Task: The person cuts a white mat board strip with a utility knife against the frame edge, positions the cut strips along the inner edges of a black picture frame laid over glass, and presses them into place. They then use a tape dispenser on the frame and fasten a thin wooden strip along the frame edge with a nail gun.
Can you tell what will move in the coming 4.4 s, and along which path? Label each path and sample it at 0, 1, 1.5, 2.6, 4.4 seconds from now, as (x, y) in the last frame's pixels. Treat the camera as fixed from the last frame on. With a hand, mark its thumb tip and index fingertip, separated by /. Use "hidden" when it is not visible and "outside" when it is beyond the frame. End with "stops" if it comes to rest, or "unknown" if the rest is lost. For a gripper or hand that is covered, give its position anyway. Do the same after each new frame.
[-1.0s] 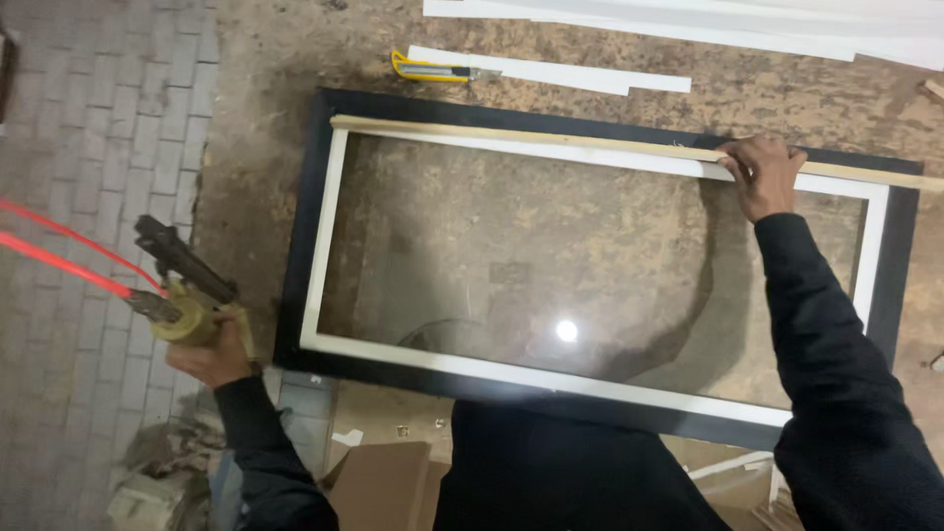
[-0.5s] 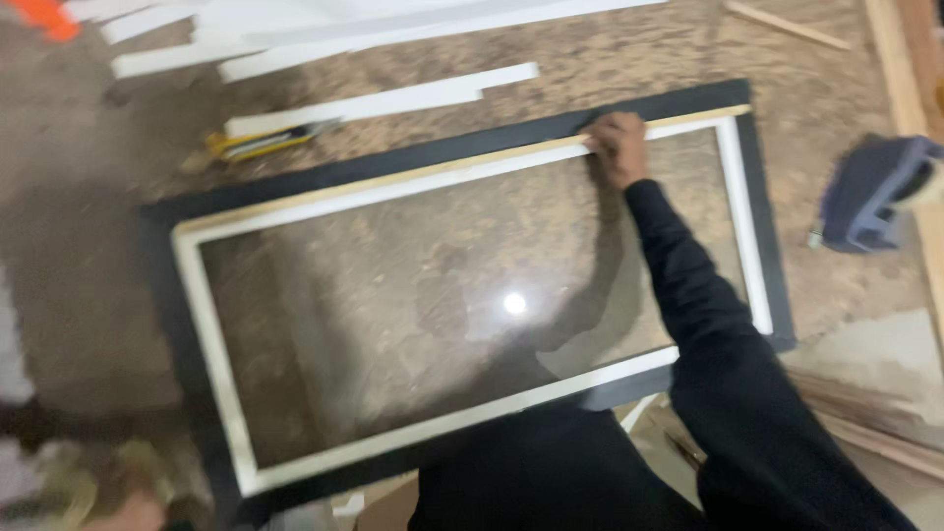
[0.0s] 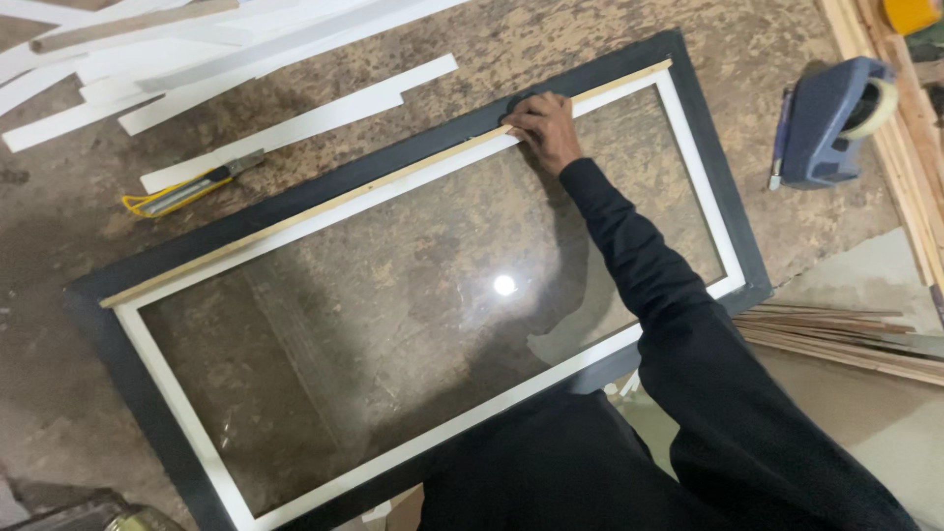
pneumatic nail gun: (111, 519) outside outside outside hidden
left hand: (110, 497)/(43, 519) outside outside outside unknown
right hand: (509, 132)/(502, 120) (512, 129)/(509, 121) (467, 156)/(459, 125) (356, 196)/(348, 185) (346, 198)/(342, 187)

